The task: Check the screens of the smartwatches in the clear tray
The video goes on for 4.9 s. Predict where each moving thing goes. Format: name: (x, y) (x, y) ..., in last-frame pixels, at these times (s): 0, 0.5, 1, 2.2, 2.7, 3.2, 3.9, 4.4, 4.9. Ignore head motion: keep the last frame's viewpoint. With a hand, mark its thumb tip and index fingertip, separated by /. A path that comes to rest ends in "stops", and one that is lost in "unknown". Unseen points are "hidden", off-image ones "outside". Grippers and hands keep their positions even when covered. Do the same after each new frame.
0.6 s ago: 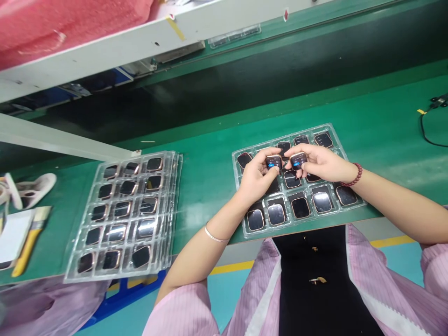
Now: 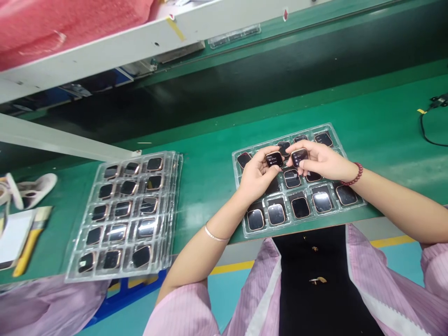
left hand: (279, 163)/(280, 151) (278, 164)/(282, 155) (278, 164)/(283, 157) (278, 166)/(278, 154) (278, 167)/(279, 153) (274, 172)/(278, 148) (277, 168)/(281, 156) (279, 167)/(280, 157) (275, 158)/(280, 157)
right hand: (297, 163)/(286, 156) (296, 163)/(285, 159) (296, 164)/(286, 160) (299, 169)/(284, 156) (299, 170)/(284, 155) (301, 170)/(285, 152) (299, 171)/(283, 159) (299, 169)/(285, 158) (295, 163)/(290, 165)

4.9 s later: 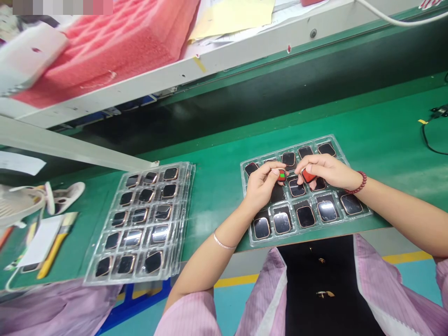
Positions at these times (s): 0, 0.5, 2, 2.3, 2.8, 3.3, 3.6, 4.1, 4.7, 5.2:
square smartwatch with rose-gold rim: (281, 175) (279, 169) (275, 173) (275, 171) (276, 171) (275, 171) (276, 170) (276, 169) (280, 166) (276, 162)
square smartwatch with rose-gold rim: (308, 174) (308, 168) (306, 169) (303, 165) (309, 168) (303, 168) (302, 167) (302, 166) (306, 162) (306, 157)
left hand: (280, 168)/(285, 167) (282, 173)/(284, 159) (284, 173)/(281, 167) (281, 176)/(281, 163) (280, 177)/(282, 163) (282, 174)/(281, 164) (282, 177)/(281, 160) (283, 178)/(280, 158) (283, 177)/(284, 155) (285, 174)/(279, 148)
right hand: (300, 172)/(295, 174) (301, 178)/(295, 169) (302, 175)/(296, 170) (302, 174)/(290, 162) (302, 174)/(297, 170) (303, 175)/(290, 165) (306, 177)/(289, 164) (306, 177)/(288, 161) (305, 171)/(294, 156) (303, 174)/(296, 146)

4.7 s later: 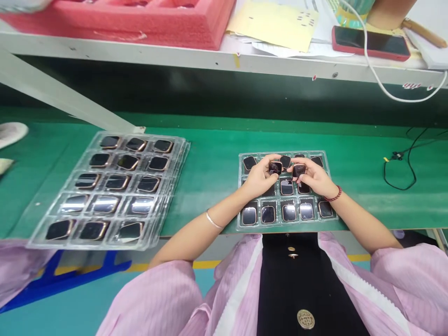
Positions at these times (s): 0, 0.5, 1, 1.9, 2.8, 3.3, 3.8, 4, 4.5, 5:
square smartwatch with rose-gold rim: (299, 170) (300, 166) (309, 160) (299, 175) (299, 177) (297, 177) (298, 178) (297, 178) (296, 174) (299, 164)
left hand: (276, 177)/(281, 158) (279, 175)/(279, 152) (268, 150)/(283, 168) (281, 177)/(287, 160) (281, 178)/(285, 164) (281, 178)/(284, 166) (282, 181)/(284, 167) (282, 180)/(284, 167) (282, 179)/(279, 158) (274, 176)/(279, 159)
right hand: (296, 177)/(290, 162) (295, 179)/(294, 154) (312, 149)/(296, 166) (294, 182)/(290, 170) (295, 181)/(288, 173) (295, 181)/(287, 174) (294, 182)/(287, 175) (294, 183)/(286, 175) (293, 180)/(286, 168) (304, 159)/(294, 153)

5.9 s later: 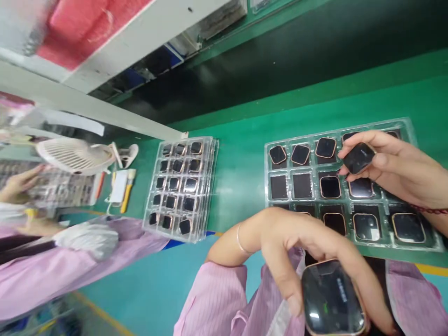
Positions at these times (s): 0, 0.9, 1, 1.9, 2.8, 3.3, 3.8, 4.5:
square smartwatch with rose-gold rim: (333, 299) (310, 195) (329, 279) outside (305, 158) (267, 225) (287, 188) (307, 161)
square smartwatch with rose-gold rim: (358, 159) outside (408, 142) (347, 147) (339, 156) outside (389, 176) (345, 157)
left hand: (295, 319)/outside (313, 237)/(331, 191) unknown

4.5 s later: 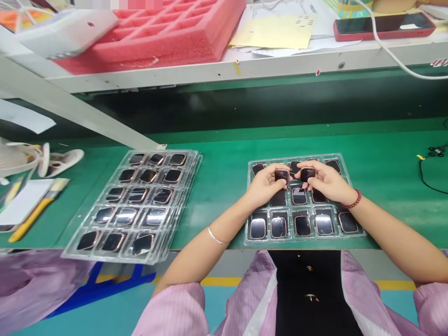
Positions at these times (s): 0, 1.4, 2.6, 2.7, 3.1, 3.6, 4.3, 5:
square smartwatch with rose-gold rim: (282, 176) (289, 175) (283, 177) (283, 177) (257, 189) (258, 192) hidden hidden
square smartwatch with rose-gold rim: (307, 175) (302, 175) (306, 178) (306, 178) (289, 183) (285, 189) (279, 197) (279, 197)
square smartwatch with rose-gold rim: (299, 195) (299, 195) (299, 195) (299, 195) (299, 195) (300, 194) (287, 169) (288, 172)
square smartwatch with rose-gold rim: (319, 195) (319, 195) (319, 195) (319, 195) (319, 195) (319, 194) (308, 171) (309, 172)
left hand: (287, 183)/(289, 171) (290, 180)/(289, 162) (287, 183)/(289, 171) (288, 182)/(289, 170) (264, 188)/(265, 189) (299, 197)/(295, 190) (287, 169)/(288, 153) (288, 182)/(292, 162)
right hand: (306, 182)/(296, 167) (303, 181)/(295, 166) (305, 184)/(295, 170) (305, 184)/(295, 171) (285, 187)/(284, 188) (317, 189)/(320, 186) (309, 173)/(299, 160) (309, 180)/(298, 163)

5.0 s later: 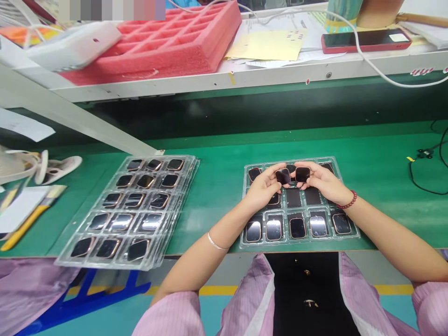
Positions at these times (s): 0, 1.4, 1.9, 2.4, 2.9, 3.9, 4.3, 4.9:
left hand: (283, 185)/(287, 165) (289, 183)/(290, 177) (288, 182)/(289, 177) (283, 183)/(286, 173) (285, 184)/(285, 169) (285, 181)/(288, 176) stops
right hand: (304, 183)/(293, 166) (299, 181)/(295, 176) stops

